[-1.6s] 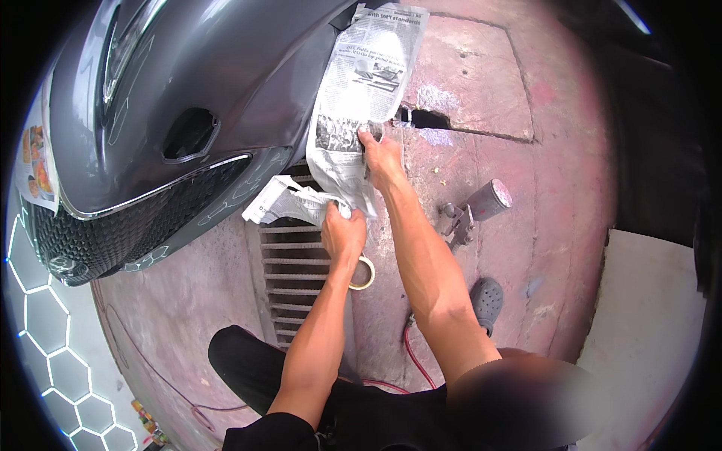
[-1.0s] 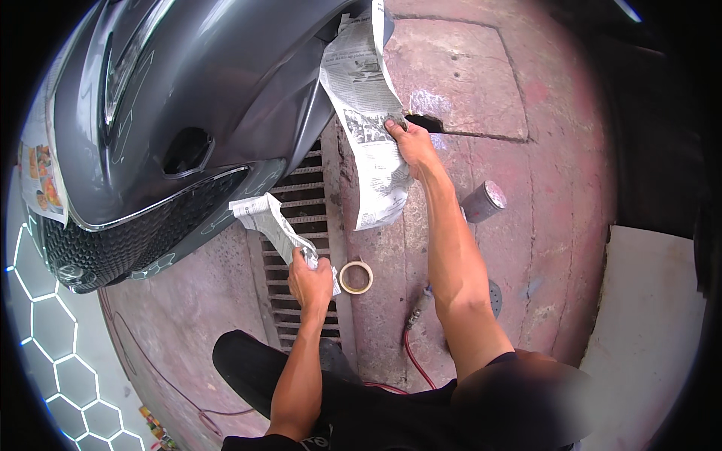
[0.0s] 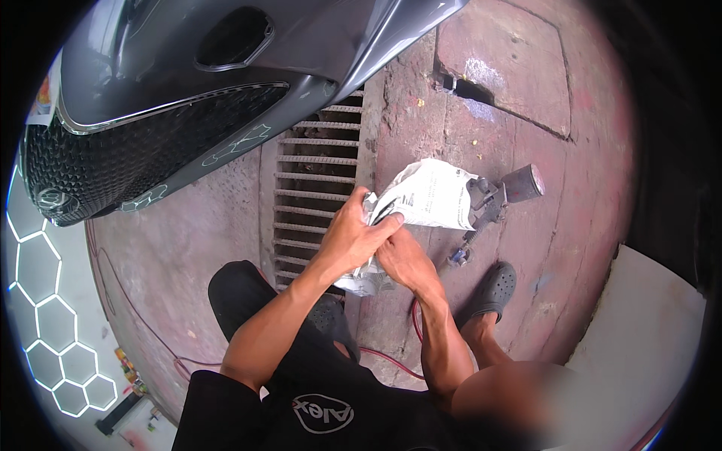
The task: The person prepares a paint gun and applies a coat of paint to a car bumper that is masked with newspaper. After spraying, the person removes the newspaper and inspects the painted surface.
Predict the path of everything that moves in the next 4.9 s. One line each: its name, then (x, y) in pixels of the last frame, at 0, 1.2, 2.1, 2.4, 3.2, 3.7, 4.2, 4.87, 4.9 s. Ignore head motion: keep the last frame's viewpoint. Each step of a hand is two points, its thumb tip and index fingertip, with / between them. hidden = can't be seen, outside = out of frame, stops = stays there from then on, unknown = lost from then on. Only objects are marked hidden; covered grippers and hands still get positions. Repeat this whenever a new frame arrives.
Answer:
crumpled newspaper wad: (363, 254) (285, 231) (286, 245) (284, 244) (285, 244) (286, 245) (287, 239) (355, 265) (356, 281)
paint spray gun with cup: (492, 198) (485, 170) (328, 151) (334, 157) (304, 161) (352, 144) (383, 162) (558, 185) (563, 193)
left hand: (398, 218)/(374, 203) (279, 205)/(269, 195) (287, 190)/(284, 193) (284, 191)/(282, 193) (282, 194)/(281, 192) (283, 194)/(283, 194) (309, 201)/(287, 181) (335, 254)/(340, 231) (334, 260)/(338, 237)
right hand: (372, 235)/(372, 234) (460, 181)/(454, 187) (299, 178)/(313, 168) (304, 183)/(321, 170) (272, 188)/(286, 173) (318, 171)/(332, 164) (341, 179)/(351, 181) (524, 192)/(505, 208) (529, 201)/(510, 216)

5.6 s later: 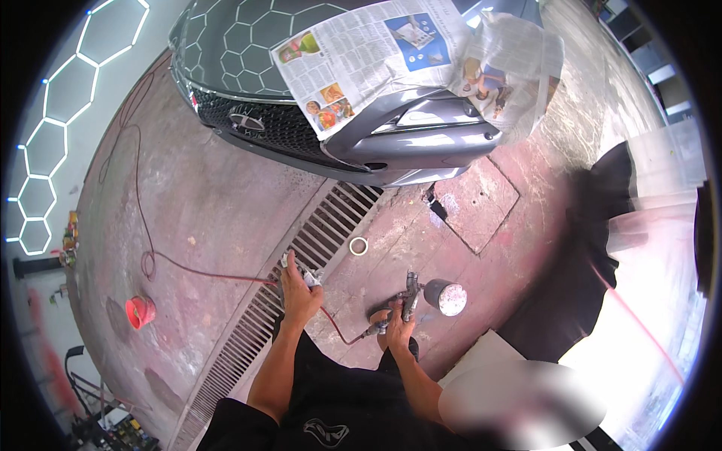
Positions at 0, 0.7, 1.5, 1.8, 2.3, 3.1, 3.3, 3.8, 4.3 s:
crumpled newspaper wad: (305, 274) (155, 377) (98, 344) (71, 311) (55, 286) (73, 277) (69, 270) (58, 254) (54, 232)
paint spray gun with cup: (423, 297) (210, 295) (100, 237) (76, 226) (70, 227) (53, 203) (52, 209) (54, 198) (75, 202)
left hand: (312, 285)/(288, 254) (159, 380)/(148, 374) (92, 343)/(97, 339) (67, 314)/(75, 304) (54, 289)/(55, 284) (71, 280)/(74, 287) (67, 272)/(70, 278) (57, 257)/(59, 262) (53, 236)/(54, 241)
right hand: (398, 299)/(394, 301) (210, 317)/(217, 299) (105, 255)/(112, 254) (80, 241)/(86, 239) (71, 239)/(75, 237) (53, 210)/(55, 209) (51, 213)/(54, 212) (54, 201)/(56, 199) (75, 204)/(76, 203)

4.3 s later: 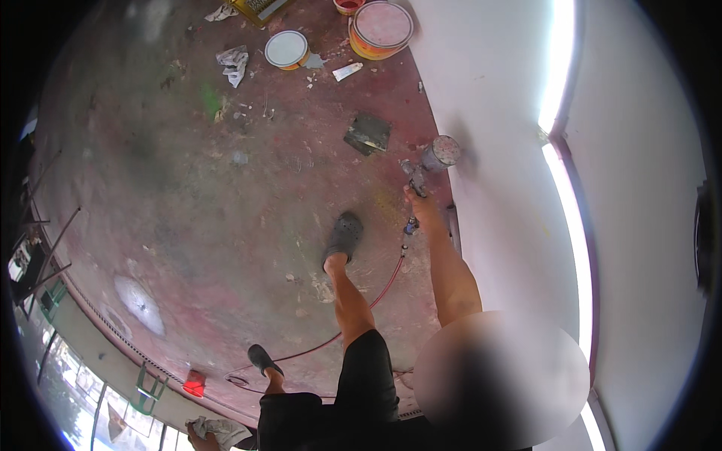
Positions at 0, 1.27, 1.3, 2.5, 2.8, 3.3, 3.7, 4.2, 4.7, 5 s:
crumpled newspaper wad: (223, 432) outside outside outside outside outside outside outside outside outside
left hand: (209, 427)/(195, 417) outside outside outside outside outside outside outside outside outside
right hand: (408, 189)/(409, 194) outside outside outside outside outside outside outside outside outside

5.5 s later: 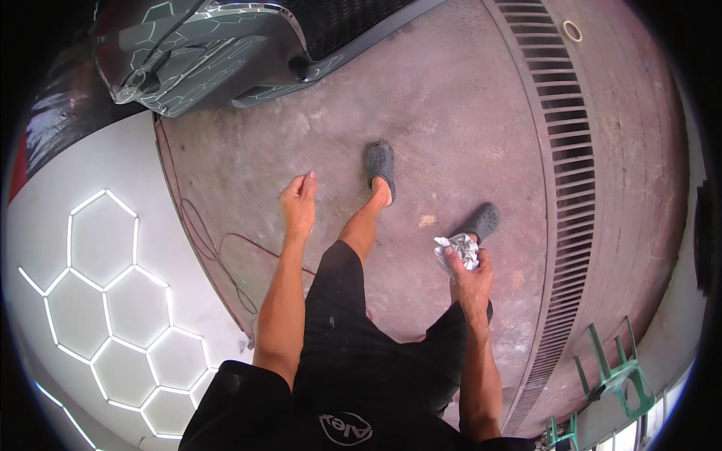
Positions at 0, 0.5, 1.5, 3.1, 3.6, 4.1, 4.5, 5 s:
crumpled newspaper wad: (458, 253) (393, 223) (398, 217) hidden hidden (389, 79) (399, 82) (462, 96)
left hand: (310, 176)/(312, 182) (277, 67)/(269, 85) (280, 84)/(280, 95) (279, 90)/(279, 103) (271, 168)/(266, 176) (329, 212)/(318, 220) (308, 203)/(303, 208) (324, 129)/(326, 118)
right hand: (450, 250)/(462, 256) (381, 231)/(405, 219) (391, 226)/(408, 207) unknown

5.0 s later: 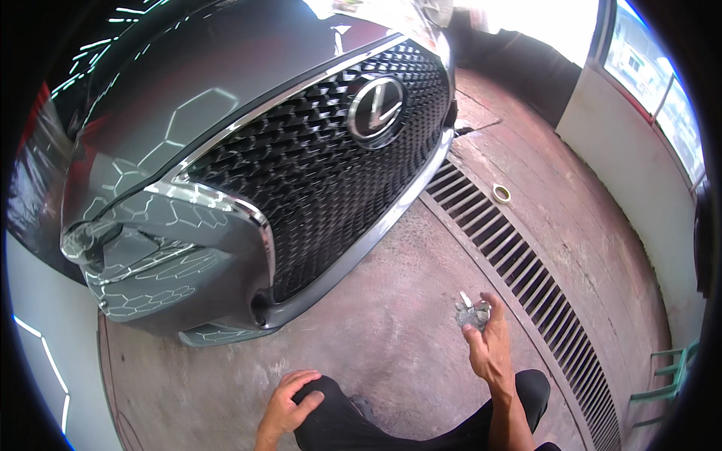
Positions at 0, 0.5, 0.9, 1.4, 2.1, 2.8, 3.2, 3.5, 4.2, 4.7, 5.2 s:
crumpled newspaper wad: (472, 315) (482, 387) (507, 448) hidden (691, 299) (599, 187) (583, 204) (586, 201) hidden hidden (698, 238)
roll of masking tape: (501, 193) (501, 193) (501, 193) (501, 193) (501, 193) (501, 193) (501, 193) (497, 197) (614, 137) (683, 151) hidden
left hand: (310, 390)/(309, 375) (315, 408)/(306, 401) outside outside (605, 290)/(558, 333) (532, 189)/(516, 194) (514, 205)/(504, 202) (508, 209)/(501, 203) (617, 145)/(614, 160) (670, 149)/(675, 161) unknown
right hand: (466, 326)/(487, 300) (475, 382)/(480, 371) (503, 443)/(502, 432) unknown

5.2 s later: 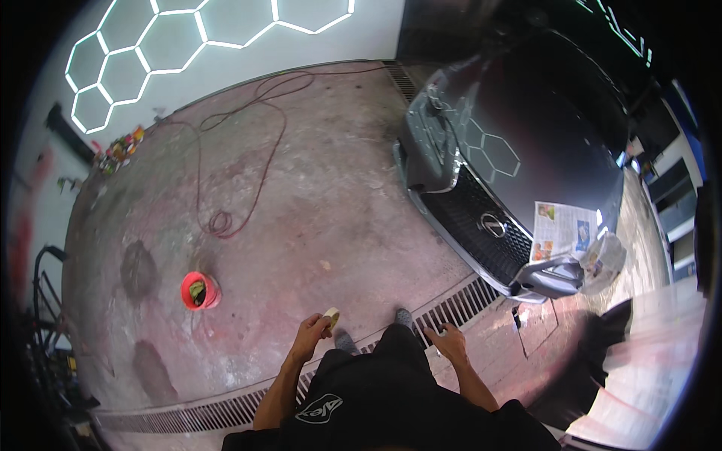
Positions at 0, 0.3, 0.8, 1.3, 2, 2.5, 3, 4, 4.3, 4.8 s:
crumpled newspaper wad: (441, 334) (383, 271) (296, 175) (221, 170) (137, 157) (111, 161) (115, 163) (97, 152) (94, 154) (83, 162)
roll of masking tape: (331, 319) (251, 302) (226, 353) hidden hidden hidden (79, 189) (113, 114) (121, 106) (123, 118)
left hand: (330, 317)/(333, 325) (250, 298)/(255, 310) (225, 349)/(234, 354) (176, 289)/(181, 296) (125, 253)/(129, 257) (99, 241)/(101, 244) (80, 193)/(81, 194) (114, 118)/(115, 116) (120, 116)/(122, 113) (114, 135)/(116, 135)
right hand: (428, 334)/(444, 327) (412, 338)/(426, 328) (292, 180)/(295, 178) (211, 181)/(221, 168) (135, 161)/(137, 159) (107, 163)/(113, 161) (112, 164)/(118, 160) (96, 150)/(99, 152) (93, 152)/(95, 156) (83, 160)/(81, 166)

